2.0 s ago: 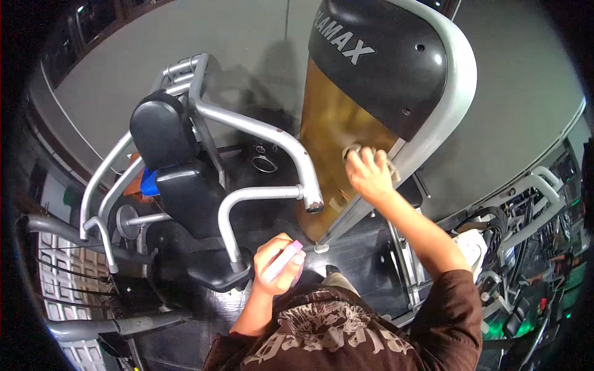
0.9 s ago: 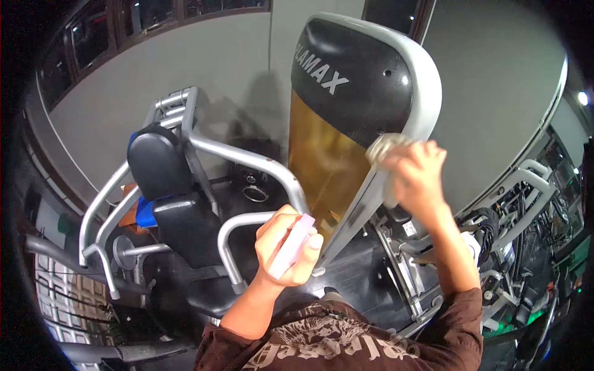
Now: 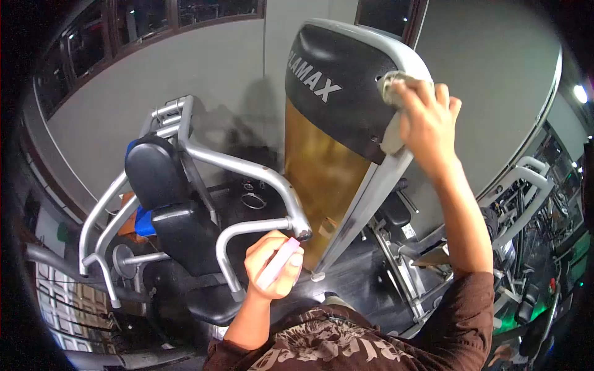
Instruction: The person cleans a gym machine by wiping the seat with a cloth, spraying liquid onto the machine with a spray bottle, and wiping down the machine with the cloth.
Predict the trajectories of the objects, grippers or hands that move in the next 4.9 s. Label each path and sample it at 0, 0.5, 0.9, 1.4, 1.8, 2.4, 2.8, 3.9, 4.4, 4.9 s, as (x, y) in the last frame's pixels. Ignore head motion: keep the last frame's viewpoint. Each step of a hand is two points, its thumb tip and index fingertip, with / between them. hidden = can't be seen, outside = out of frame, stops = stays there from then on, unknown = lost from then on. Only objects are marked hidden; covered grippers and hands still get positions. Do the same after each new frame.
beige cleaning cloth: (394, 98) (377, 136) (345, 124) (393, 67) (363, 132) (375, 97) (370, 44) (344, 142) (351, 61) (349, 29)
clear spray bottle with pink nozzle: (280, 264) (271, 263) (278, 262) (293, 234) (298, 224) (282, 206) (252, 189) (249, 182) (254, 177) (230, 172)
left hand: (300, 254)/(296, 246) (288, 252)/(284, 246) (296, 250)/(293, 243) (308, 222)/(303, 219) (308, 212)/(302, 209) (290, 190)/(286, 188) (257, 176)/(258, 174) (253, 169)/(255, 169) (258, 165)/(260, 161) (228, 160)/(234, 161)
right hand: (407, 111)/(396, 87) (387, 153)/(378, 135) (350, 141)/(349, 131) (378, 65)/(381, 59) (331, 152)/(331, 142) (339, 107)/(342, 99) (374, 56)/(375, 50) (310, 151)/(313, 143) (347, 68)/(349, 62) (356, 32)/(352, 23)

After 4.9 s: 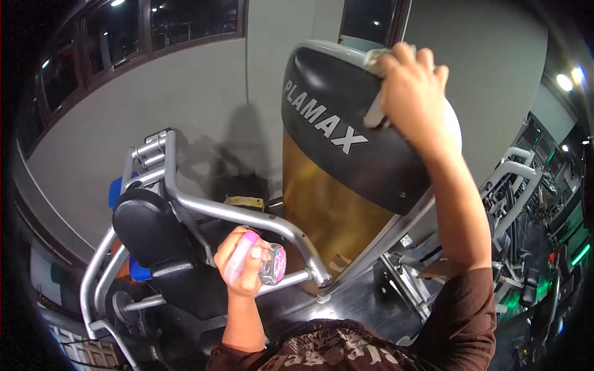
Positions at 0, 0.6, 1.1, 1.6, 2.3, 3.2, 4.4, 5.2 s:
beige cleaning cloth: (381, 74) (320, 150) (354, 143) (362, 82) (339, 120) (308, 118) (322, 66) (355, 84)
clear spray bottle with pink nozzle: (259, 261) (264, 258) (263, 261) (257, 258) (257, 260) (242, 257) (239, 243) (238, 249)
left hand: (255, 250)/(257, 243) (263, 245)/(267, 241) (262, 249)/(264, 246) (260, 246)/(262, 244) (258, 249)/(259, 244) (241, 243)/(245, 239) (249, 232)/(247, 232) (244, 236)/(245, 236)
right hand: (390, 81)/(385, 67) (326, 162)/(325, 151) (314, 157)/(317, 150) (339, 77)/(342, 72) (326, 127)/(328, 123) (287, 132)/(290, 126) (318, 67)/(318, 62) (371, 79)/(363, 69)

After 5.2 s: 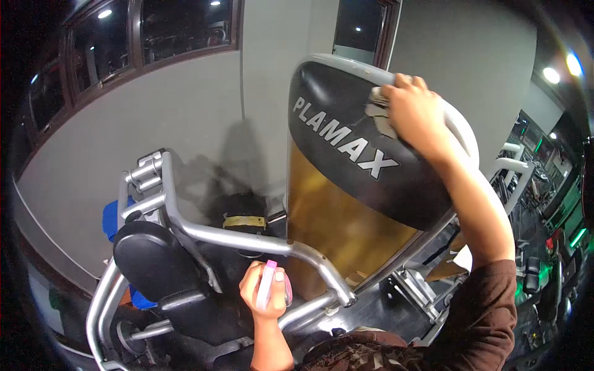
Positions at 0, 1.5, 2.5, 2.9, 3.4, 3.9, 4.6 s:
beige cleaning cloth: (381, 108) (347, 165) (341, 183) (338, 181) (356, 203) (343, 197) (362, 211)
clear spray bottle with pink nozzle: (273, 286) (289, 301) (293, 294) (298, 294) (306, 292) (306, 290) (313, 292)
left hand: (279, 272)/(277, 271) (305, 288)/(297, 286) (310, 281)/(301, 280) (313, 282)/(307, 278) (320, 280)/(312, 276) (321, 278)/(314, 274) (327, 280)/(320, 278)
right hand: (397, 102)/(387, 92) (348, 165)/(345, 156) (346, 194)/(345, 186) (336, 193)/(337, 187) (360, 215)/(358, 204) (321, 209)/(322, 199) (337, 225)/(339, 214)

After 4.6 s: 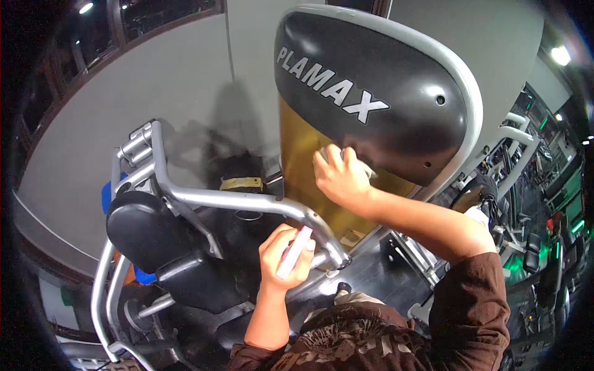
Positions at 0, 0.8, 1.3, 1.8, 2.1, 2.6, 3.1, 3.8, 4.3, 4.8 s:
beige cleaning cloth: (353, 163) (362, 219) (353, 223) (367, 262) (430, 256) (471, 250) (472, 210) (445, 169) (468, 125) (460, 126)
clear spray bottle with pink nozzle: (295, 252) (294, 260) (331, 311) (372, 318) (409, 309) (446, 285) (459, 231) (465, 206) (486, 173) (482, 167)
left hand: (310, 239)/(303, 236) (296, 251)/(294, 235) (342, 314)/(334, 303) (380, 314)/(370, 309) (414, 297)/(407, 298) (451, 275)/(443, 276) (462, 227)/(459, 217) (464, 201)/(463, 193) (494, 167)/(472, 171) (491, 161)/(470, 166)
right hand: (326, 179)/(328, 167) (345, 237)/(344, 231) (340, 237)/(340, 232) (374, 262)/(370, 255) (437, 244)/(428, 237) (474, 248)/(462, 234) (474, 207)/(464, 194) (446, 168)/(433, 157) (464, 133)/(471, 112) (452, 135)/(468, 114)

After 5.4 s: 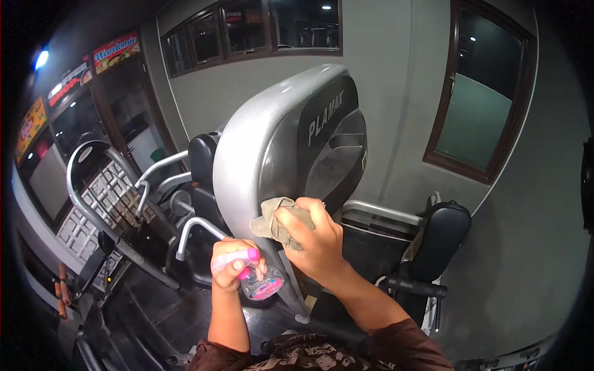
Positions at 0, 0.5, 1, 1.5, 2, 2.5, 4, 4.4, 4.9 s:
beige cleaning cloth: (278, 221) (273, 170) (279, 162) (278, 177) (276, 213) (283, 235) (305, 103) (288, 78) (330, 66)
clear spray bottle with pink nozzle: (252, 274) (248, 274) (245, 276) (245, 276) (245, 275) (244, 274) (244, 273) (243, 273) (240, 270)
right hand: (286, 231)/(277, 207) (282, 182)/(276, 157) (281, 171)/(273, 143) (281, 186)/(276, 158) (282, 220)/(274, 199) (292, 238)/(279, 220) (299, 109)/(302, 90) (280, 83)/(288, 83) (319, 65)/(323, 63)

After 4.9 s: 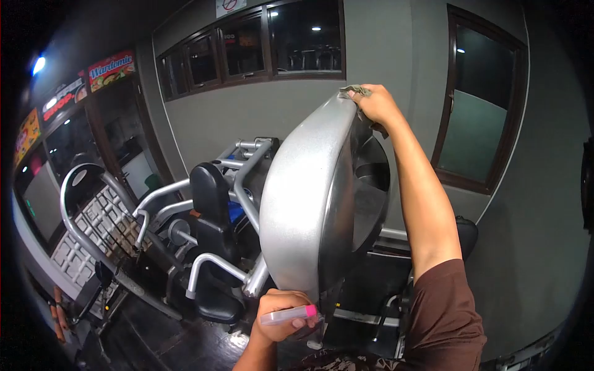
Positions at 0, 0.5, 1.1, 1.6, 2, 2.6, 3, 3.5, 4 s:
beige cleaning cloth: (358, 93) (336, 131) (348, 264) (355, 192) (349, 238) (337, 290) (340, 286) (354, 267) (358, 266)
clear spray bottle with pink nozzle: (297, 319) (295, 318) (296, 318) (303, 320) (311, 322) stops
right hand: (348, 92)/(349, 90) (332, 136)/(328, 124) (350, 272)/(351, 253) (355, 205)/(359, 176) (349, 245)/(354, 222) (336, 295)/(335, 286) (339, 294)/(339, 281) (355, 272)/(360, 258) (355, 272)/(362, 256)

